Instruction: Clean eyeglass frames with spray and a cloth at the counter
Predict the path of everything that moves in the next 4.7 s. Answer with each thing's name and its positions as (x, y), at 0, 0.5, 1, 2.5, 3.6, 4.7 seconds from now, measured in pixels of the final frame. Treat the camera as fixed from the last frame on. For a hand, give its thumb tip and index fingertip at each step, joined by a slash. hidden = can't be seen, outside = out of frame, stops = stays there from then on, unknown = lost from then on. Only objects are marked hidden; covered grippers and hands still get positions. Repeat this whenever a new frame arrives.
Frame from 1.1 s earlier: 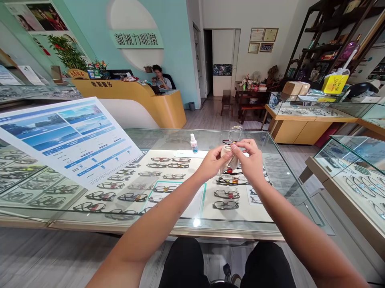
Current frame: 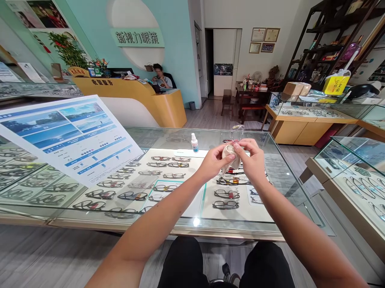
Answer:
clear-framed eyeglasses: (233, 140) (234, 140) (233, 140) (234, 141) (241, 141) (238, 135)
beige cleaning cloth: (229, 155) (230, 155) (230, 155) (227, 158) (234, 159) (205, 171)
left hand: (237, 157)/(237, 143) (238, 156)/(237, 144) (238, 157)/(237, 143) (232, 148)/(235, 144) (238, 152)/(240, 162) (216, 144)/(220, 143)
right hand: (235, 145)/(234, 146) (235, 145)/(234, 146) (235, 145)/(234, 146) (232, 148)/(232, 151) (236, 147)/(238, 152) (243, 140)/(244, 145)

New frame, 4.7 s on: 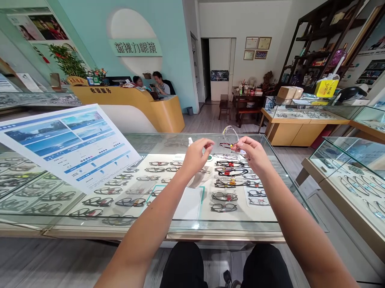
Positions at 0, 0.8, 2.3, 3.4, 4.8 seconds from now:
clear-framed eyeglasses: (231, 138) (227, 147) (230, 93) stops
left hand: (212, 147)/(215, 147) (224, 154)/(208, 138) (231, 108)/(202, 83) (229, 104)/(214, 86) (226, 101)/(210, 90)
right hand: (236, 143)/(237, 147) (260, 133)/(259, 138) (265, 97)/(268, 90) (246, 105)/(256, 89) (245, 106)/(251, 93)

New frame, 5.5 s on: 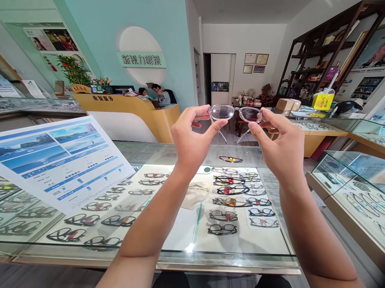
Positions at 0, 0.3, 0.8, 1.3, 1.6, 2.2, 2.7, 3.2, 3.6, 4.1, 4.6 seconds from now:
left hand: (229, 120)/(212, 109) (229, 121)/(214, 109) (229, 122)/(215, 110) (230, 120)/(213, 110) (230, 121)/(212, 110) (231, 122)/(213, 108) (229, 121)/(212, 107) (228, 123)/(213, 108) (233, 129)/(213, 109) (229, 124)/(212, 106) (231, 130)/(209, 104)
right hand: (251, 124)/(254, 110) (252, 123)/(259, 107) (252, 123)/(258, 106) (252, 124)/(256, 108) (250, 125)/(256, 109) (250, 126)/(253, 109) (251, 125)/(256, 107) (250, 125)/(257, 106) (249, 126)/(257, 104) (248, 125)/(261, 104) (245, 127)/(258, 108)

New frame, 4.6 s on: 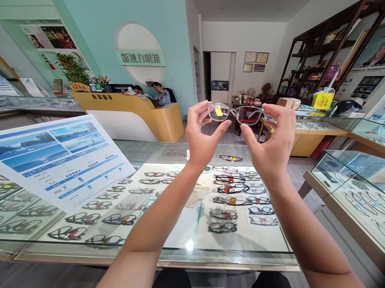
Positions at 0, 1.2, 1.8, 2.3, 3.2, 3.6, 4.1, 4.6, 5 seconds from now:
clear-framed eyeglasses: (235, 113) (235, 115) (237, 116) (238, 119) (237, 129) (240, 125) (235, 120) (240, 138) (233, 161)
left hand: (231, 129)/(209, 103) (229, 126)/(207, 105) (230, 126)/(212, 107) (230, 127)/(215, 108) (241, 139)/(231, 113) (230, 124)/(223, 119) (237, 132)/(234, 134) (233, 140)/(233, 143) (226, 157)/(227, 160)
right hand: (246, 126)/(259, 107) (263, 112)/(257, 116) (266, 112)/(259, 116) (266, 115)/(260, 114) (242, 133)/(241, 139) (244, 128)/(242, 133) (236, 136)/(229, 134) (240, 135)/(240, 140) (241, 134)/(242, 140)

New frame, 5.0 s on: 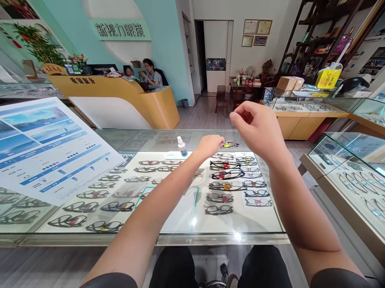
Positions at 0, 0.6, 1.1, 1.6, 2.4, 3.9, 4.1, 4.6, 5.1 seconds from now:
clear-framed eyeglasses: (226, 147) (221, 155) stops
dark red-framed eyeglasses: (230, 144) (230, 144) (230, 144) (232, 124) (223, 147) (222, 150) (222, 150) (219, 147) (217, 146)
left hand: (220, 143)/(222, 147) (224, 147)/(224, 151) (230, 149)/(232, 145) (233, 134)/(234, 128) (220, 154)/(218, 152) (223, 155)/(222, 153) (223, 155)/(223, 153) (217, 150)/(218, 148) (217, 149)/(218, 149)
right hand: (233, 115)/(234, 123) (231, 117)/(232, 125) (230, 115)/(232, 126) (242, 113)/(244, 124) (225, 152)/(227, 156) (223, 154)/(227, 159) (223, 153)/(228, 160) (233, 145)/(234, 150) (238, 142)/(241, 138)

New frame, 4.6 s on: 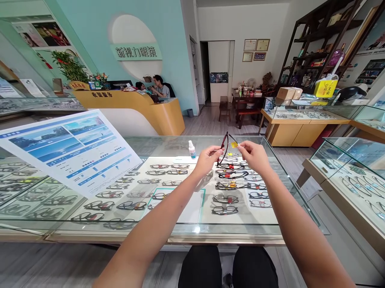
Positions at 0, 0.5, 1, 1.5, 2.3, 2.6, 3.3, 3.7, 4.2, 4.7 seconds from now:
dark red-framed eyeglasses: (225, 148) (224, 147) (225, 145) (210, 139) (228, 144) (231, 141) (233, 140) (229, 142) stops
small spray bottle: (192, 150) (192, 150) (192, 150) (192, 150) (192, 150) (192, 150) (200, 147) (204, 152) (211, 156) (211, 156)
left hand: (224, 150)/(224, 150) (224, 150)/(224, 150) (225, 149)/(225, 150) (214, 142)/(213, 143) (223, 150)/(225, 148) (192, 144)/(185, 137) (202, 136)/(205, 147) (201, 134)/(205, 158) (211, 141)/(216, 161) (210, 142)/(215, 162)
right hand: (237, 146)/(238, 151) (241, 143)/(244, 140) (234, 151)/(238, 142) (235, 152)/(236, 153) (223, 157)/(223, 151) (227, 153)/(224, 149) (229, 151)/(226, 147) (226, 153)/(222, 151) (223, 157)/(217, 155) (225, 152)/(220, 152)

